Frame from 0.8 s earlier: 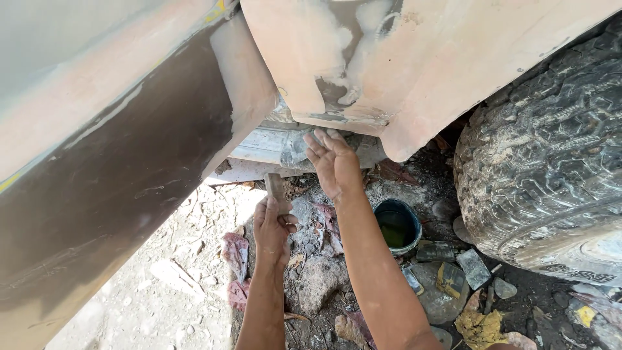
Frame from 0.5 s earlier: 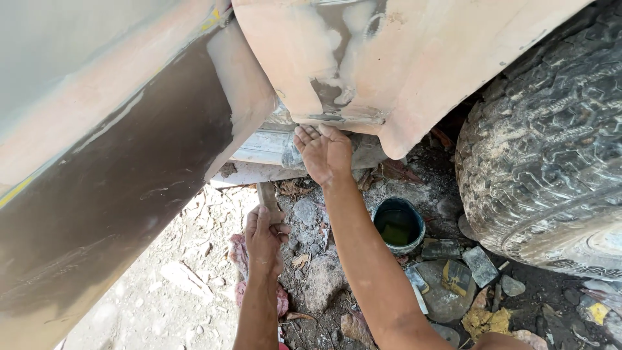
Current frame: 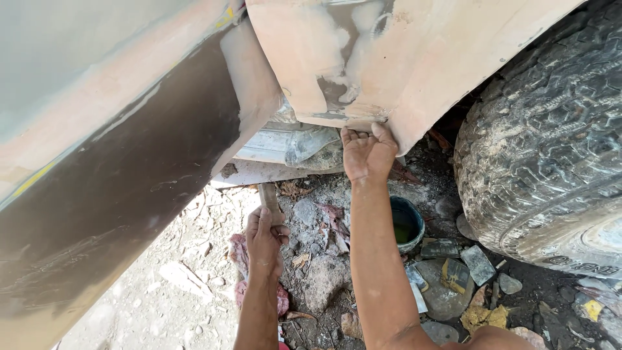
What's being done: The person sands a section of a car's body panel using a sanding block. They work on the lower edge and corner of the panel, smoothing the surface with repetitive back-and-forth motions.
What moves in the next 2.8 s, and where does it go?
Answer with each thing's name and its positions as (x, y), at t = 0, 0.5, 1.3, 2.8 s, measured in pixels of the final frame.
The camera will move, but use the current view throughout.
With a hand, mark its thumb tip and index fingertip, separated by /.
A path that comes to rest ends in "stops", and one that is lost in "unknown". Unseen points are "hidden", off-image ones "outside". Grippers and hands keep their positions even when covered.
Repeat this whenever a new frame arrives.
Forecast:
gray-brown sanding block: (270, 201) (275, 204) (303, 156) (306, 139)
left hand: (262, 209)/(268, 208) (267, 208)/(273, 207) (310, 164)/(303, 143) (295, 260)/(295, 262)
right hand: (379, 122)/(377, 118) (331, 119)/(323, 123) (348, 125)/(332, 126) (437, 98)/(452, 120)

